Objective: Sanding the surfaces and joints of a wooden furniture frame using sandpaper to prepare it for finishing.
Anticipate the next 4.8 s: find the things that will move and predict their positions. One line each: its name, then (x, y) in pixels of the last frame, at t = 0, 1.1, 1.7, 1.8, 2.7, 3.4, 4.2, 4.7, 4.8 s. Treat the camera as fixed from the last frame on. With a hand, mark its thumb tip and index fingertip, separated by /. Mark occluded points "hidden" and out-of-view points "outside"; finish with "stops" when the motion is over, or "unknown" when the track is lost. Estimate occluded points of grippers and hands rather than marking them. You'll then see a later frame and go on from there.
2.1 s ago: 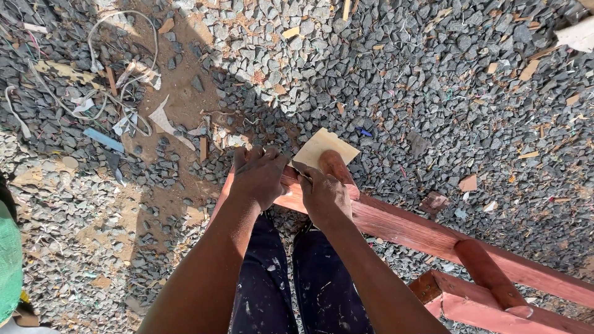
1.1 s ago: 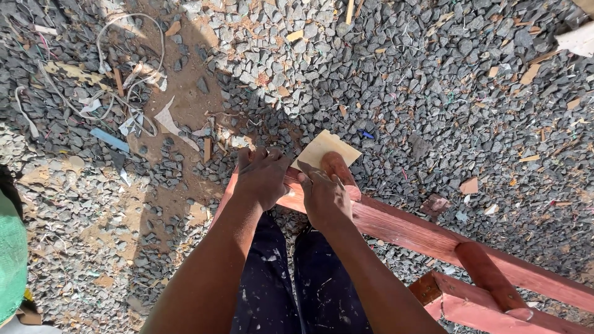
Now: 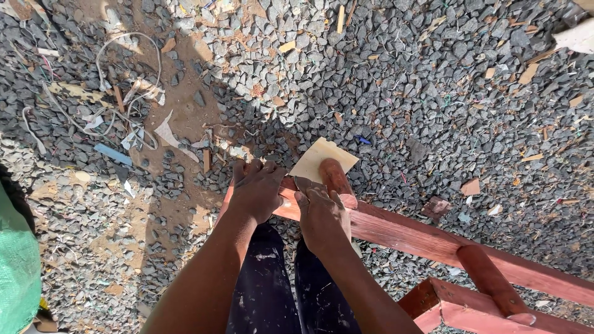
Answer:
dark folded sandpaper: (306, 186) (308, 184) (305, 177) (310, 187) (379, 181) (357, 198) (287, 189) (293, 191) (316, 190)
left hand: (286, 198)/(285, 175) (284, 196)/(286, 166) (286, 196)/(283, 157) (287, 199)/(283, 157) (289, 198)/(298, 184) (307, 206)/(317, 194) (263, 187)/(237, 170) (266, 188)/(236, 168) (265, 188)/(233, 163)
right hand: (297, 190)/(305, 194) (297, 181)/(305, 189) (304, 181)/(310, 189) (308, 185)/(310, 191) (386, 179)/(377, 177) (351, 203)/(351, 183) (269, 189)/(272, 181) (280, 192)/(289, 183) (307, 183)/(309, 176)

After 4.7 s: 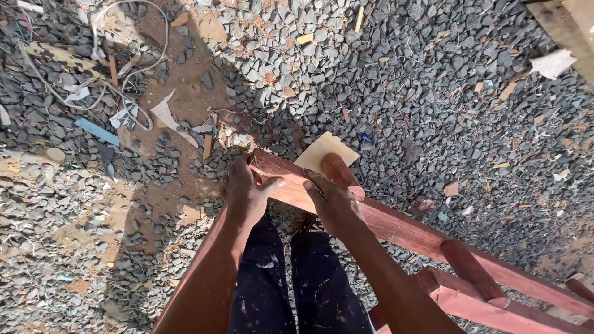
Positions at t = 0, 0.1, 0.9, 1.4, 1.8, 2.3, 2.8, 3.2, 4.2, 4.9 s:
dark folded sandpaper: (316, 184) (340, 183) (357, 180) (342, 167) (341, 164) (333, 167) (326, 170) hidden hidden (360, 174)
left hand: (284, 180)/(251, 159) (287, 179)/(253, 152) (319, 181)/(319, 182) (318, 182)/(310, 174) (313, 180)/(311, 175) (312, 179)/(309, 174) (322, 188)/(310, 172) (318, 184)/(311, 170) (326, 188)/(316, 171) (330, 191)/(318, 173)
right hand: (306, 183)/(309, 175) (334, 175)/(330, 170) (362, 182)/(343, 175) (355, 166)/(331, 173) (354, 165)/(333, 173) (323, 178)/(331, 185) (326, 171)/(316, 169) (336, 154)/(335, 168) (345, 148)/(339, 165) (363, 172)/(356, 171)

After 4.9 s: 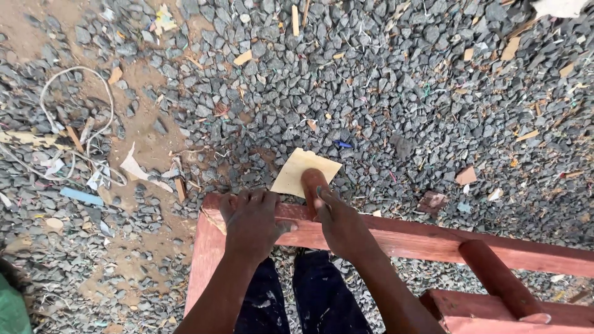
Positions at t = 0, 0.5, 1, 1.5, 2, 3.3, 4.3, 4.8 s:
dark folded sandpaper: (321, 197) (323, 204) (325, 212) (397, 202) (417, 213) hidden hidden hidden
left hand: (292, 222)/(277, 202) (296, 221)/(277, 199) (295, 223)/(277, 201) (314, 203)/(293, 201) (342, 180)/(326, 178) (285, 176)/(272, 180) (281, 172)/(268, 174) (284, 175)/(270, 174)
right hand: (318, 198)/(320, 190) (307, 181)/(314, 192) (323, 196)/(320, 207) (395, 200)/(381, 189) (426, 209)/(414, 195) (323, 164)/(321, 177) (294, 198)/(306, 194) (288, 201)/(302, 198)

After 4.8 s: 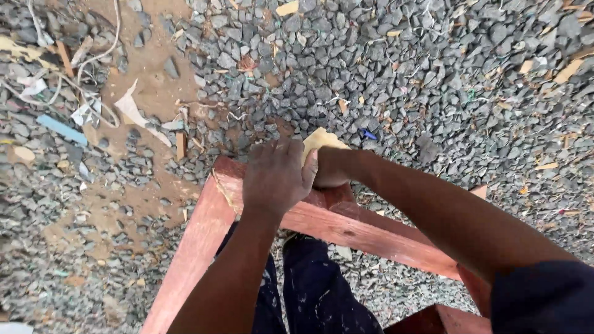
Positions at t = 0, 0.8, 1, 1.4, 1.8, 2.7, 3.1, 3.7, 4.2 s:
dark folded sandpaper: hidden (322, 184) (332, 169) (367, 179) (355, 185) (329, 194) (331, 191) hidden hidden
left hand: (308, 160)/(293, 157) (313, 157)/(294, 154) (304, 158)/(291, 158) (346, 171)/(337, 172) (354, 166)/(326, 169) (317, 174)/(311, 175) (328, 174)/(320, 174) (347, 169)/(329, 173) (342, 166)/(324, 172)
right hand: (304, 190)/(316, 189) (321, 168)/(320, 175) (332, 171)/(334, 169) (365, 181)/(367, 175) (354, 180)/(356, 181) (336, 186)/(335, 187) (332, 184)/(335, 185) (341, 170)/(337, 184) (342, 163)/(337, 176)

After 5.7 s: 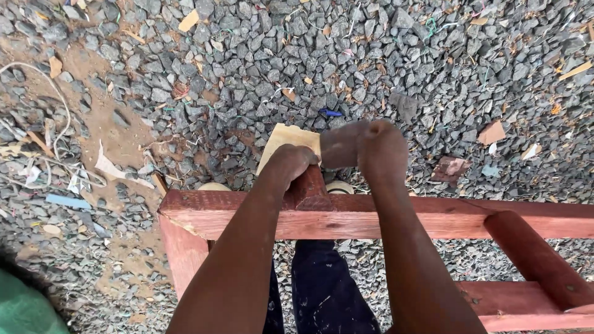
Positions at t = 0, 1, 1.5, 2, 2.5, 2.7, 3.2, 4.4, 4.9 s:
dark folded sandpaper: (343, 146) (248, 237) (229, 237) (174, 219) (99, 305) (150, 255) (180, 297) (140, 266) (96, 241)
left hand: (325, 161)/(313, 160) (210, 242)/(183, 216) (185, 272)/(181, 268) (177, 281)/(166, 281) (197, 332)/(179, 324) (189, 324)/(181, 316) (183, 327)/(182, 310) (177, 332)/(178, 314) outside/(176, 314)
right hand: (363, 143)/(357, 137) (245, 243)/(238, 224) (228, 256)/(214, 218) (145, 224)/(165, 168) (91, 313)/(94, 293) (147, 263)/(152, 246) (180, 305)/(181, 286) (140, 277)/(159, 263) (111, 257)/(143, 244)

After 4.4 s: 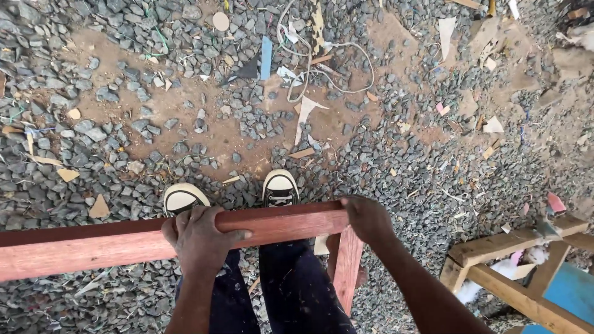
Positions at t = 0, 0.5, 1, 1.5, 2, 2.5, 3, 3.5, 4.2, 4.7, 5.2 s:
dark folded sandpaper: (346, 201) (387, 191) (331, 204) (330, 206) (267, 215) (262, 218) (233, 215) (266, 211) (178, 234) (355, 194) (221, 234)
left hand: (253, 230)/(222, 207) (256, 230)/(225, 207) (251, 228)/(222, 208) (222, 231)/(195, 224) (161, 241)/(168, 247) (162, 242)/(170, 246) (157, 246)/(164, 251) (154, 244)/(161, 252) (154, 245)/(159, 255) (325, 230)/(311, 207) (158, 254)/(132, 234)
right hand: (339, 202)/(330, 203) (369, 193)/(370, 207) (321, 211)/(319, 210) (325, 213)/(324, 204) (240, 225)/(257, 233) (243, 221)/(255, 211) (208, 225)/(229, 217) (263, 226)/(266, 224) (180, 245)/(186, 217) (366, 175)/(359, 167) (227, 237)/(222, 221)

